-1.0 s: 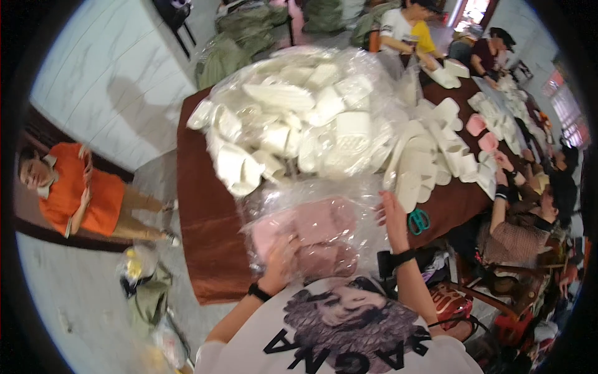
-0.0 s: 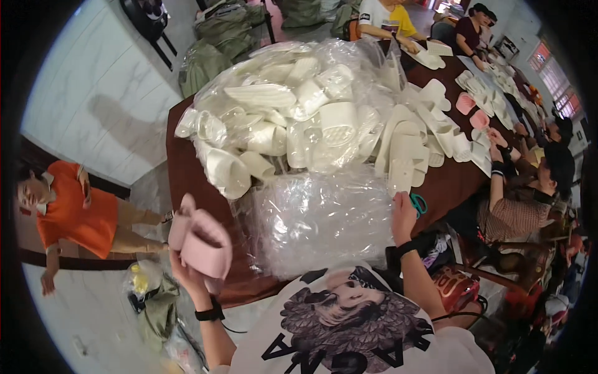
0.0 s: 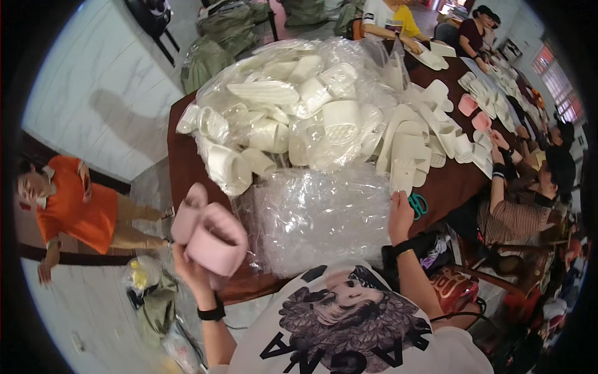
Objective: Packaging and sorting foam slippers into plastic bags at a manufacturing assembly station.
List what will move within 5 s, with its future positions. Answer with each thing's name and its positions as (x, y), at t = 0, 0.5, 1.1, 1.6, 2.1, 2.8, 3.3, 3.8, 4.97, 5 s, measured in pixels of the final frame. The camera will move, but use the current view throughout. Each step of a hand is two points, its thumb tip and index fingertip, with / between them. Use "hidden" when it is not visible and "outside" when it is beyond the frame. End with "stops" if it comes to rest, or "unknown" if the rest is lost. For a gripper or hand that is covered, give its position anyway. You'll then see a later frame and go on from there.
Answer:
pair of pink foam slippers: (210, 234) (294, 221) (320, 204) (444, 129) (431, 99) stops
pair of white foam slippers: (330, 131) (330, 131) (330, 131) (330, 131) (326, 133) (332, 156) (298, 221) (307, 226) stops
clear plastic slipper bag: (325, 220) (324, 216) (344, 199) (333, 214) (323, 221) (280, 232) hidden hidden hidden hidden
clear plastic slipper bag: (334, 134) (334, 134) (334, 134) (334, 134) (331, 135) (340, 146) (305, 211) (308, 223) stops
left hand: (198, 247)/(188, 237) (281, 225)/(281, 216) (339, 222)/(345, 212) (296, 199)/(280, 180) (270, 225)/(259, 225) (216, 234)/(203, 228) (260, 235)/(248, 215) (269, 233)/(267, 227) (279, 238)/(280, 233) (275, 237)/(276, 233)
right hand: (396, 194)/(395, 200) (369, 202)/(373, 204) (355, 233)/(347, 205) (461, 121)/(466, 120) (355, 138)/(353, 118) (378, 149)/(373, 145) (366, 184)/(349, 175) (353, 223)/(359, 198) (344, 227)/(344, 205) (344, 227)/(343, 205)

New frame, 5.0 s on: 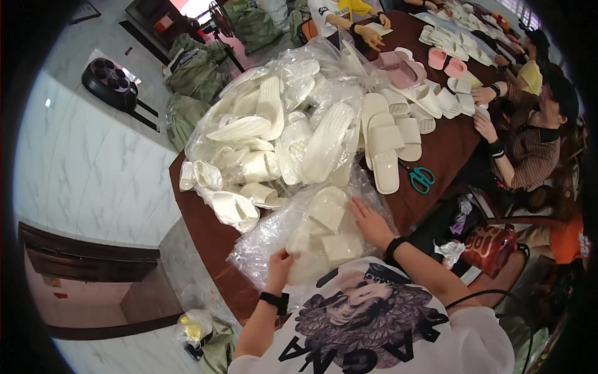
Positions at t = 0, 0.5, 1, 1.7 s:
pair of white foam slippers: (327, 236) (225, 257) (321, 233) (314, 229)
clear plastic slipper bag: (327, 229) (313, 232) (324, 230) (323, 230)
left hand: (298, 255)/(298, 252) (202, 286)/(205, 282) (290, 247)/(289, 250) (312, 237)/(315, 233)
right hand: (360, 225)/(351, 205) (359, 221)/(351, 204) (364, 213)/(358, 203) (418, 180)/(414, 163)

